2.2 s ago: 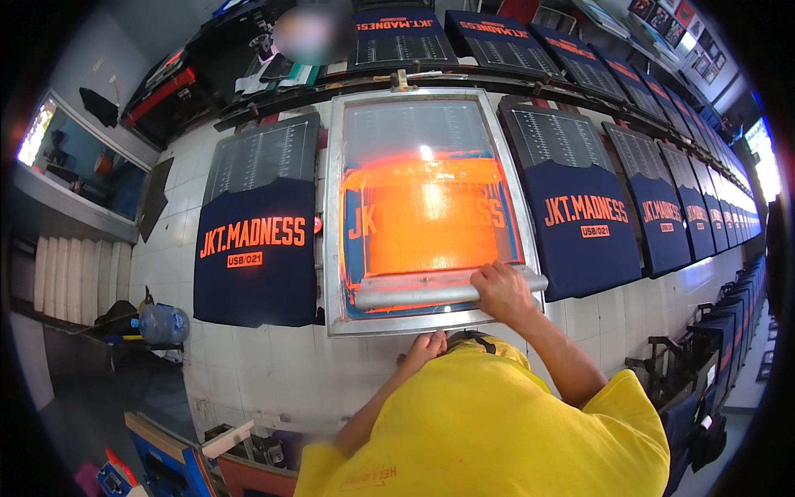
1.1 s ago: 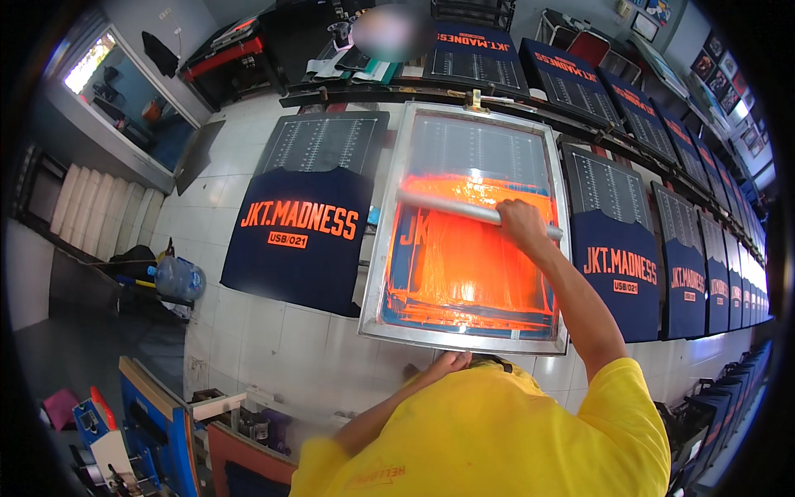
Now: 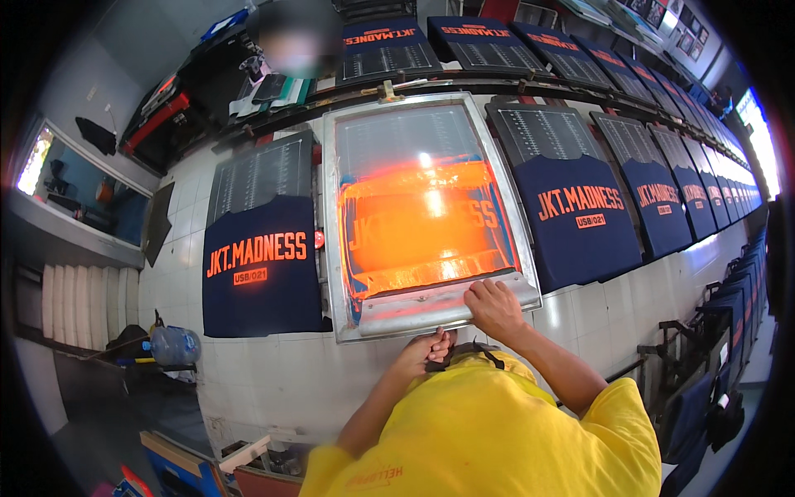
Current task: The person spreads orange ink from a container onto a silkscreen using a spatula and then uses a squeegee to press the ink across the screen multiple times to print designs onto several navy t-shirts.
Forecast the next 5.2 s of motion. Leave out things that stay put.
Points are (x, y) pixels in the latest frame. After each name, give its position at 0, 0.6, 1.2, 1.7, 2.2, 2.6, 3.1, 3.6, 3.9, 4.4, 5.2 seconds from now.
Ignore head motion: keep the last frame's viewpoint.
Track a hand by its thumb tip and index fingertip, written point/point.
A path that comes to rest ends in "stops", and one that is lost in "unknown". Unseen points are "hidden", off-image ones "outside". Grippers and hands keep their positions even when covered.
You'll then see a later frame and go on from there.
aluminium-handled squeegee: (445, 304) (440, 304) (453, 311) (449, 295) (443, 268) (428, 204) (426, 211) (432, 310) (425, 271) (413, 202) (416, 169)
left hand: (441, 327)/(447, 340) (381, 328)/(384, 306) (379, 326)/(387, 305) (377, 311)/(384, 292) (373, 286)/(380, 271) (365, 226)/(371, 211) (352, 232)/(357, 219) (365, 322)/(370, 306) (360, 287)/(365, 274) (348, 215)/(354, 204) (337, 193)/(345, 185)
right hand: (476, 306)/(475, 302) (501, 304)/(493, 285) (519, 310)/(517, 299) (519, 295)/(515, 284) (511, 267)/(506, 254) (494, 204)/(492, 194) (499, 209)/(496, 200) (506, 302)/(501, 292) (497, 266)/(493, 257) (478, 198)/(476, 189) (494, 160)/(490, 155)

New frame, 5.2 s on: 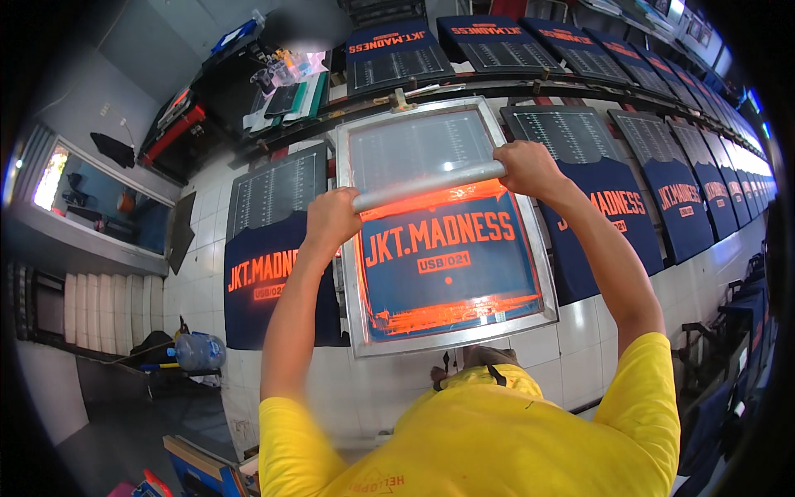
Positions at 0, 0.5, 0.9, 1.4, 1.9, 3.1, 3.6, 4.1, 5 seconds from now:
aluminium-handled squeegee: (429, 185) (451, 310) (453, 330) (452, 332) (449, 334) (450, 330) (450, 333) (560, 318) (607, 285)
aluminium-framed silkscreen: (435, 217) (435, 217) (435, 217) (432, 215) (431, 206) (433, 214) (432, 208) (536, 194) (584, 186)
left hand: (349, 212)/(357, 203) (376, 327)/(382, 311) (387, 355)/(393, 332) (351, 322)/(342, 313) (342, 315)/(341, 318) (338, 310)/(341, 319) (330, 308)/(335, 314) (441, 305)/(443, 308) (525, 278)/(520, 282)
right hand: (508, 172)/(504, 166) (526, 302)/(523, 293) (507, 342)/(514, 311) (545, 287)/(549, 272) (546, 276)/(543, 267) (545, 269)/(544, 265) (550, 268)/(547, 262) (631, 255)/(627, 249) (655, 235)/(650, 231)

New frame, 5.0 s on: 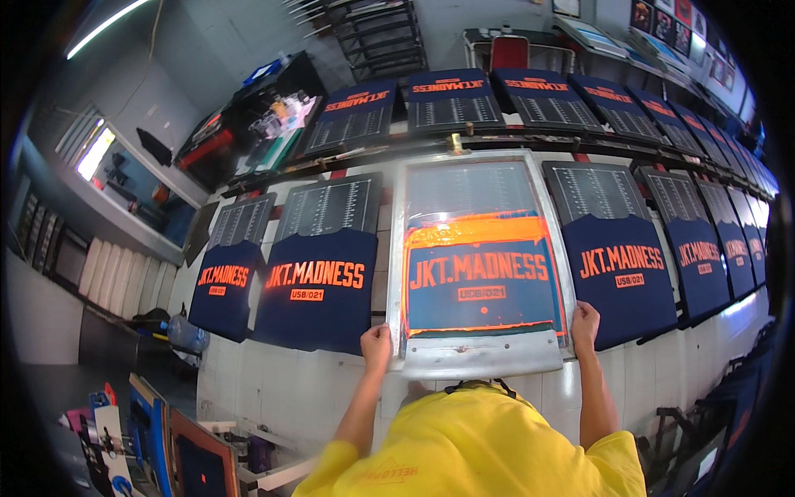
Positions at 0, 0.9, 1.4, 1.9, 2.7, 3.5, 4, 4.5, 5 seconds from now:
aluminium-handled squeegee: (483, 354) (478, 357) (476, 359) (475, 358) (478, 338) (485, 242) (478, 232) (482, 242) (489, 328)
left hand: (384, 326)/(385, 330) (380, 324)/(381, 327) (379, 326)/(377, 334) (379, 321)/(375, 333) (474, 376)/(481, 383) (481, 371)/(485, 388) (480, 375)/(478, 394) stops
right hand: (576, 307)/(573, 303) (574, 310)/(571, 305) (569, 313)/(570, 308) (570, 311)/(569, 307) (516, 349)/(509, 333) (512, 255)/(513, 242) (507, 236)/(506, 228) (511, 247)/(510, 240) (519, 333)/(520, 324)

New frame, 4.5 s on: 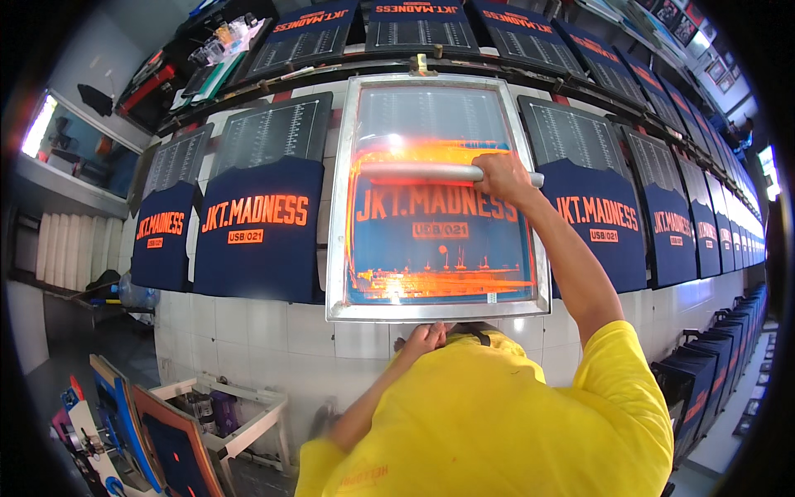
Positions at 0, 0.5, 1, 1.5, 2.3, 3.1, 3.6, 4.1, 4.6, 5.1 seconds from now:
aluminium-handled squeegee: (447, 174) (453, 272) (445, 201) (436, 173) (457, 271) (453, 299) (451, 289) (450, 291) (454, 290) (455, 281)
left hand: (442, 320)/(438, 343) (441, 318)/(439, 339) (444, 318)/(440, 340) (445, 319)/(443, 338) (439, 316)/(439, 337) (438, 329)/(435, 327) (435, 330)/(431, 329) (434, 332)/(434, 334) (380, 300)/(390, 282) (380, 288)/(391, 270)
right hand: (481, 183)/(480, 175) (486, 281)/(488, 271) (474, 215)/(477, 204) (461, 184)/(461, 175) (492, 280)/(495, 268) (489, 306)/(487, 299) (483, 295)/(484, 290) (482, 299)/(482, 292) (523, 295)/(521, 288) (522, 288)/(520, 276)

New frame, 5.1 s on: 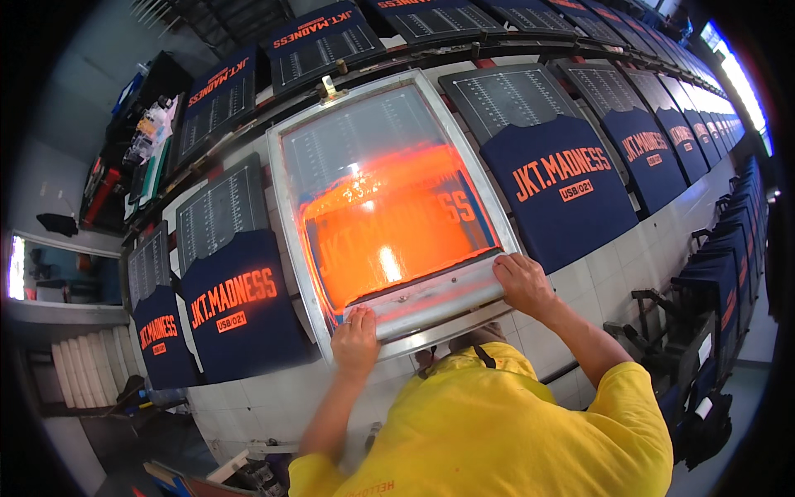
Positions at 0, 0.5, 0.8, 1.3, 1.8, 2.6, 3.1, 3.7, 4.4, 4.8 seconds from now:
aluminium-handled squeegee: (435, 299) (400, 209) (393, 197) (419, 306) (410, 284) (372, 194) (410, 278) (425, 321) (391, 232) (379, 195)
left hand: (367, 330)/(370, 311) (335, 248)/(338, 233) (329, 231)/(329, 223) (350, 336)/(355, 323) (344, 317)/(347, 302) (306, 228)/(312, 219) (338, 311)/(341, 297) (355, 349)/(359, 337) (324, 262)/(329, 249) (311, 227)/(315, 221)
right hand: (505, 281)/(499, 271) (471, 194)/(465, 186) (463, 175)/(458, 169) (497, 279)/(489, 273) (486, 265)/(478, 259) (445, 176)/(440, 169) (488, 257)/(481, 251) (500, 303)/(491, 294) (466, 217)/(460, 208) (453, 181)/(448, 174)

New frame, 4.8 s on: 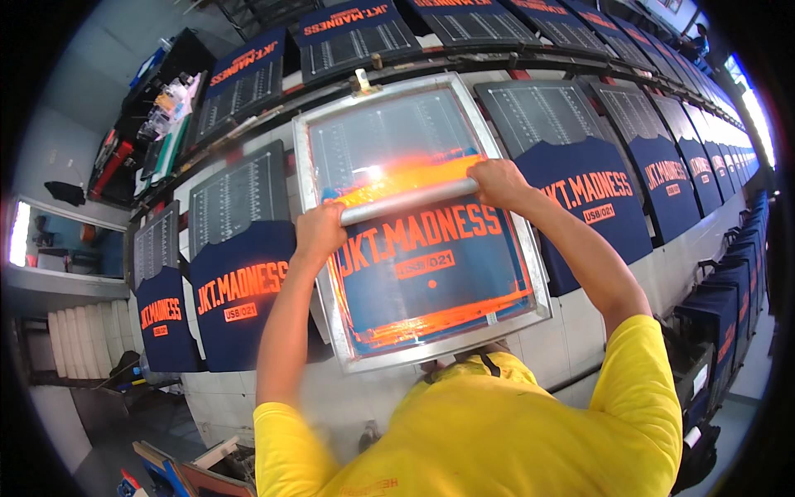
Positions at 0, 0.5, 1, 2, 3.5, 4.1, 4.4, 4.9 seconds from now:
aluminium-handled squeegee: (407, 200) (414, 210) (443, 323) (442, 332) (436, 330) (528, 321) (599, 294) (607, 283)
aluminium-framed silkscreen: (411, 214) (411, 214) (411, 214) (409, 210) (406, 203) (489, 185) (570, 178) (581, 181)
left hand: (334, 226)/(338, 220) (334, 240)/(337, 231) (372, 344)/(378, 332) (327, 334)/(323, 327) (308, 323)/(316, 322) (390, 330)/(393, 325) (504, 299)/(498, 296) (525, 286)/(517, 287)
right hand: (483, 194)/(479, 187) (496, 194)/(491, 187) (521, 310)/(514, 299) (537, 277)/(536, 267) (532, 265)/(526, 271) (606, 246)/(601, 255) (651, 236)/(646, 243) (654, 232)/(650, 240)

